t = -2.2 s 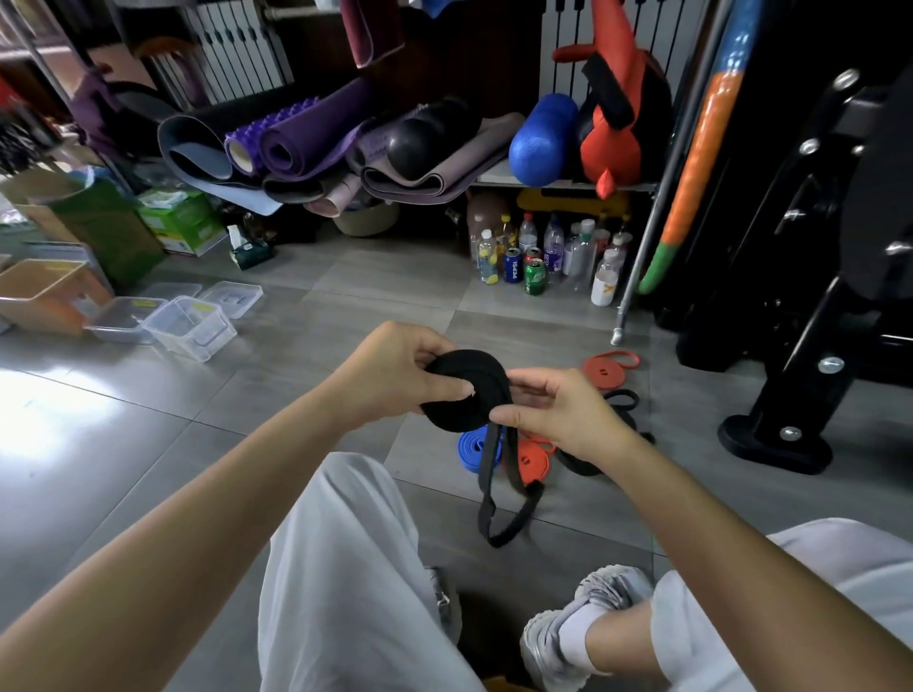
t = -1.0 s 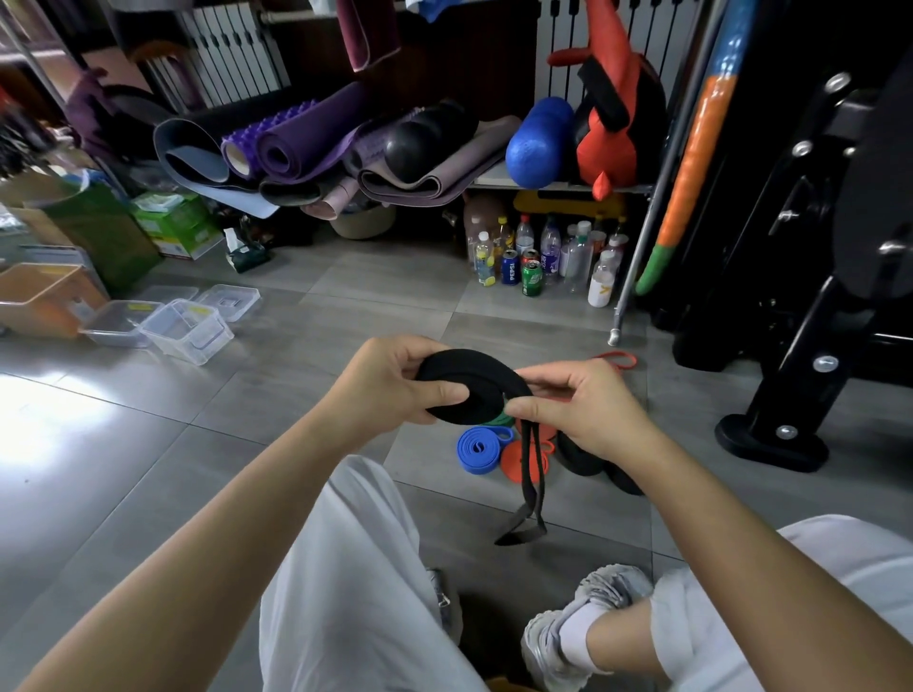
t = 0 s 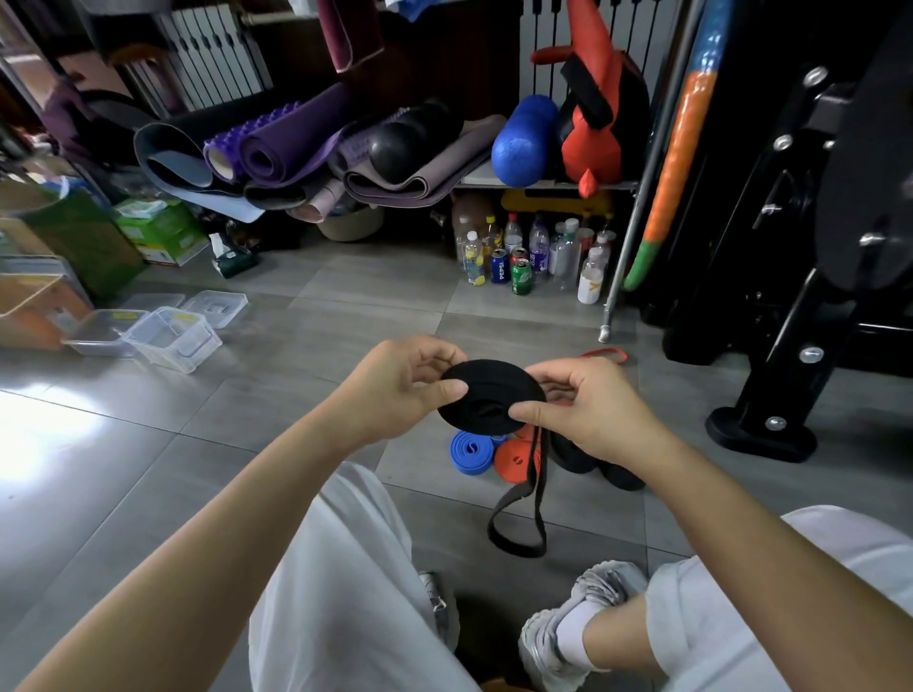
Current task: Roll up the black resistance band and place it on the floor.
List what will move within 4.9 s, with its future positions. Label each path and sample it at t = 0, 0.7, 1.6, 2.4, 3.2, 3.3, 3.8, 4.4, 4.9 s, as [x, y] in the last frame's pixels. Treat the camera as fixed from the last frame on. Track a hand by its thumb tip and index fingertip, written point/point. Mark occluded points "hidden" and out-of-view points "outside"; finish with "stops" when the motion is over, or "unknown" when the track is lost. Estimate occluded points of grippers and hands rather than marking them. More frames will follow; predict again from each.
black resistance band: [491, 395] [490, 408] [490, 400] [495, 409] [497, 367] [504, 368] [513, 400] [517, 385] [519, 404]
left hand: [461, 387]/[471, 372] [482, 408]/[496, 386] [482, 399]/[513, 355] [490, 392]/[504, 369] [472, 362]/[487, 305] [476, 364]/[487, 306] [500, 385]/[498, 327] [488, 384]/[520, 331] [502, 392]/[527, 356]
right hand: [505, 414]/[501, 388] [501, 424]/[496, 392] [502, 422]/[498, 393] [504, 416]/[493, 388] [546, 405]/[537, 357] [545, 395]/[544, 352] [535, 401]/[532, 370] [549, 407]/[550, 364] [533, 404]/[525, 372]

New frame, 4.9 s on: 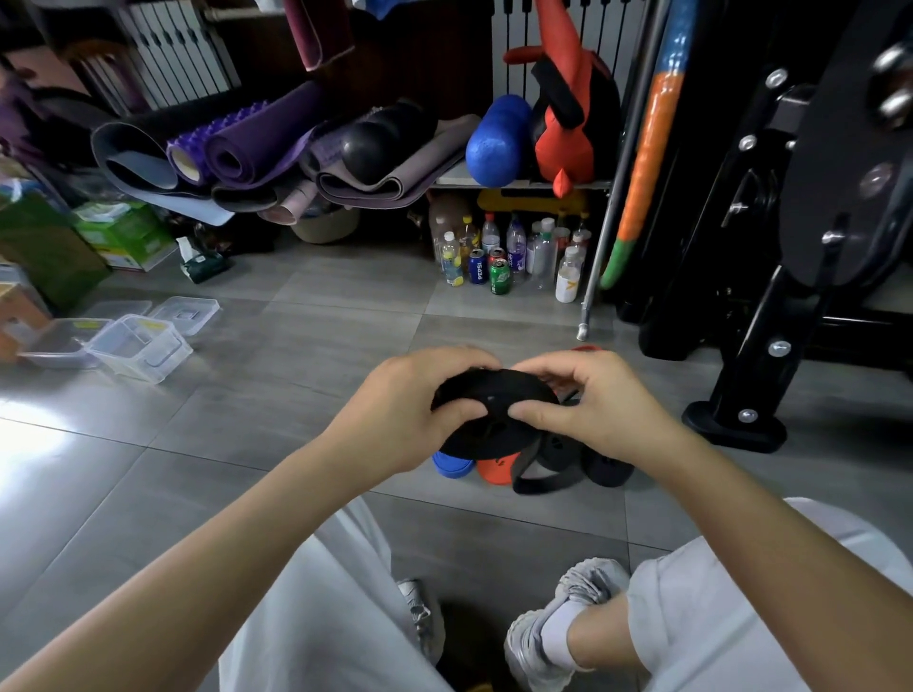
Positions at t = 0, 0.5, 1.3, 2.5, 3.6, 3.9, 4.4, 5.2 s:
black resistance band: [494, 411] [489, 438] [485, 429] [483, 425] [455, 379] [450, 368] [453, 365] [586, 312]
left hand: [476, 400]/[501, 362] [478, 434]/[514, 390] [469, 434]/[501, 367] [462, 432]/[488, 374] [439, 370]/[418, 322] [431, 359]/[404, 324] [427, 357]/[404, 321] [569, 317]/[562, 283]
right hand: [508, 411]/[499, 379] [489, 432]/[479, 402] [493, 425]/[483, 390] [482, 415]/[466, 375] [517, 374]/[528, 360] [509, 373]/[519, 355] [497, 385]/[524, 369] [594, 310]/[625, 301]

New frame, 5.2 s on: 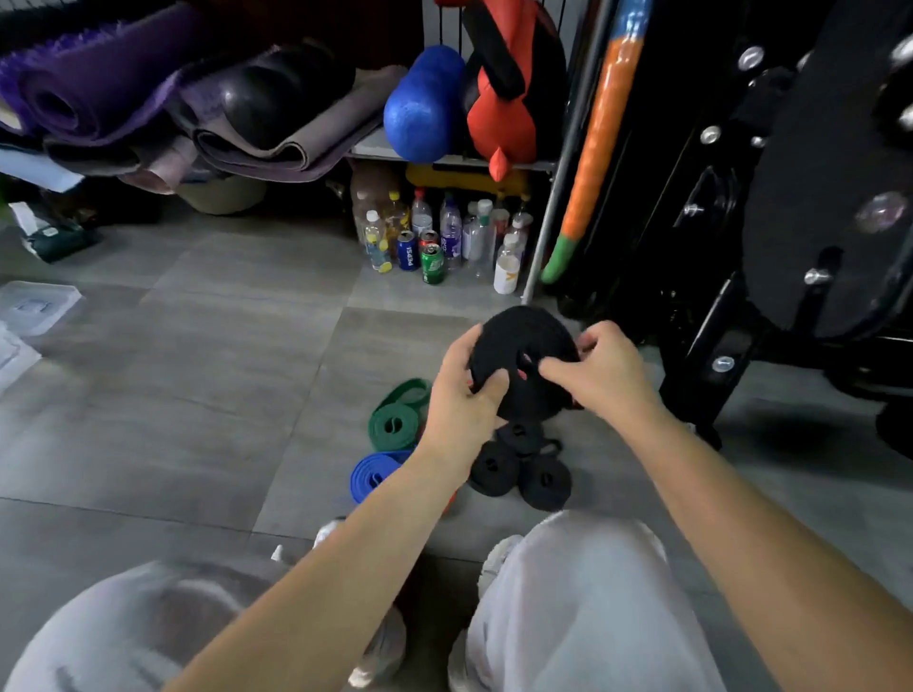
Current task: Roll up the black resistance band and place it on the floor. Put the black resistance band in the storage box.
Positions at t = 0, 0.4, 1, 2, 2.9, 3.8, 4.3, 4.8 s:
black resistance band: [524, 362] [535, 467] [546, 482] [548, 449] [527, 428] [511, 431] [492, 462] [497, 447]
left hand: [502, 372]/[493, 327] [519, 458]/[512, 443] [541, 496]/[533, 500] [541, 465]/[531, 460] [519, 432]/[500, 436] [503, 427]/[485, 414] [486, 457]/[481, 462] [492, 436]/[476, 454]
right hand: [534, 359]/[572, 345] [541, 468]/[560, 465] [548, 472]/[555, 452] [550, 443]/[553, 425] [524, 425]/[524, 402] [513, 428]/[518, 425] [492, 452]/[504, 436] [496, 433]/[498, 445]

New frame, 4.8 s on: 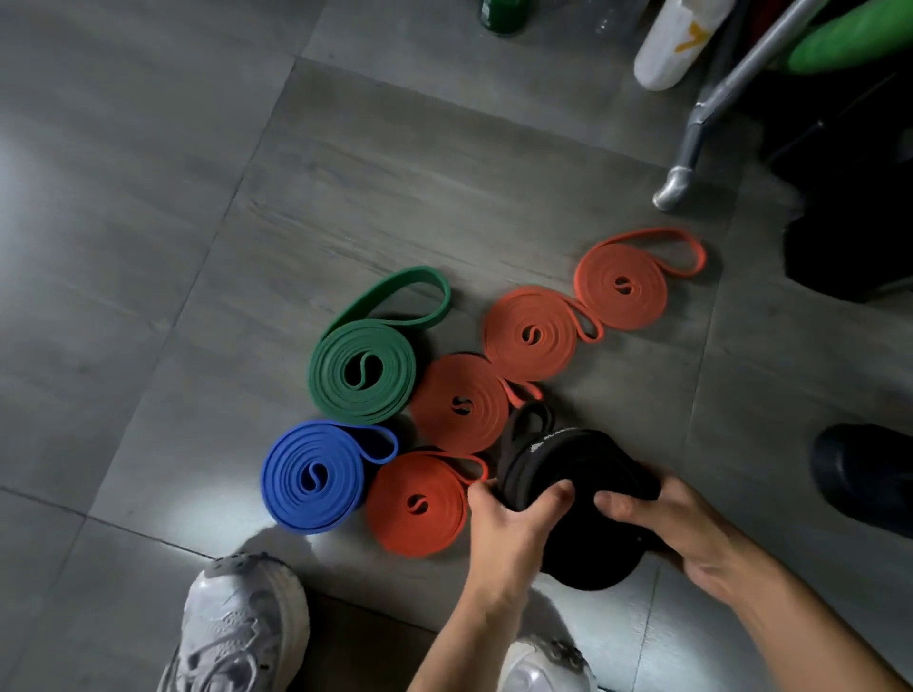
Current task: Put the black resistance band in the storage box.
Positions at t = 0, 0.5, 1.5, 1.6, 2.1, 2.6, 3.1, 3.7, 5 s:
black resistance band: [582, 507] hidden hidden hidden hidden hidden hidden hidden outside

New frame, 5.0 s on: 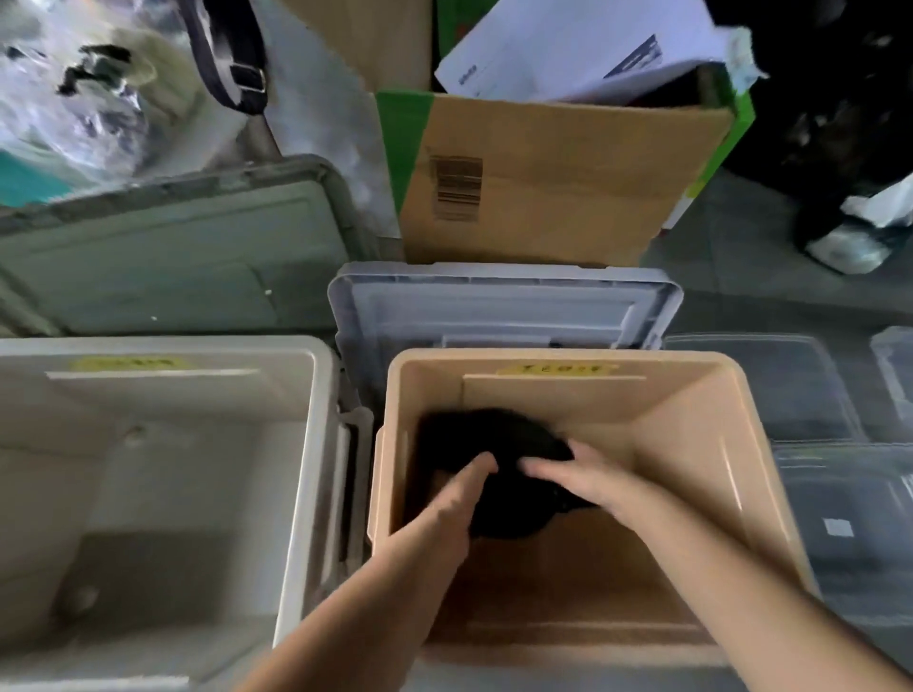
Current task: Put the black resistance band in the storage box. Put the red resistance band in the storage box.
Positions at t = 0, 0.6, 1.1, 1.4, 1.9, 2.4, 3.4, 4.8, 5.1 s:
black resistance band: [502, 474] [514, 478] [612, 508] [612, 508] hidden hidden hidden hidden hidden
left hand: [498, 458]/[497, 468] [491, 453]/[471, 445] unknown
right hand: [507, 457]/[533, 444] [560, 449]/[609, 406] unknown

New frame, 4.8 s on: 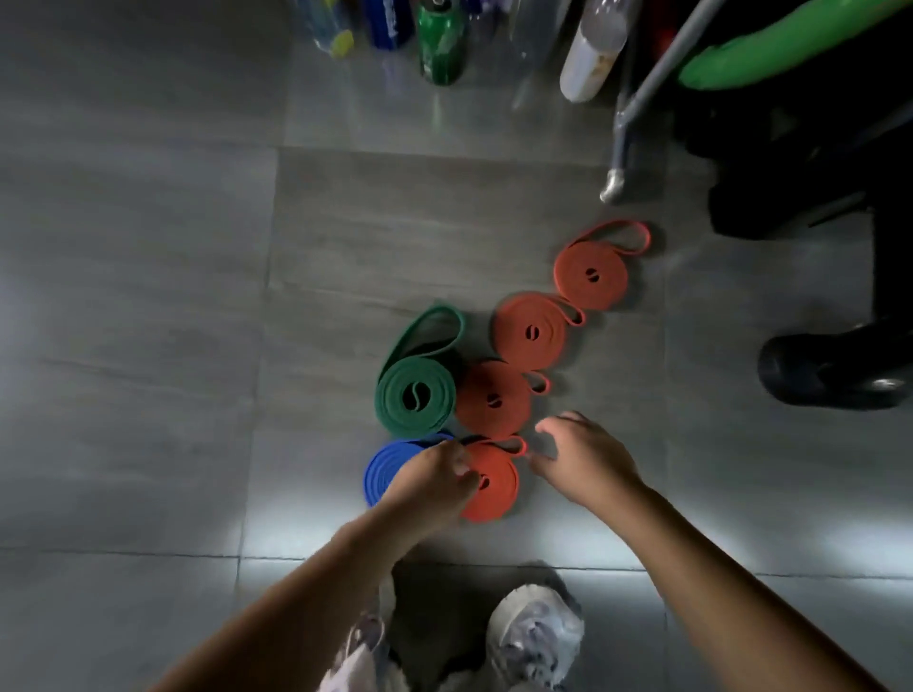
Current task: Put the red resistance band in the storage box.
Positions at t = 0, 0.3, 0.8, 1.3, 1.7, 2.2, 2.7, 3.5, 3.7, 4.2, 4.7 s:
red resistance band: [494, 399] [494, 399] [497, 399] [498, 400] [498, 404] [520, 444] [494, 481] [497, 479] [507, 469] [523, 430] [535, 376]
red resistance band: [488, 482] [488, 482] [488, 482] [488, 482] [488, 482] [488, 482] [488, 482] [495, 489] [510, 479] [525, 437] [534, 383]
left hand: [473, 472]/[469, 467] [491, 449]/[482, 409] [494, 404]/[467, 364] [487, 398]/[471, 367] [491, 389]/[477, 369] [500, 428]/[506, 417] [468, 482]/[470, 468] [497, 470]/[477, 472] [501, 458]/[486, 452] [529, 427]/[518, 406] [546, 350]/[535, 337]
right hand: [525, 442]/[536, 418] [513, 397]/[532, 373] [519, 400]/[543, 369] [505, 404]/[534, 386] [511, 393]/[532, 394] [540, 441]/[556, 444] [509, 464]/[523, 451] [515, 480]/[526, 472] [518, 481]/[524, 489] [531, 427]/[558, 358] [546, 377]/[561, 350]

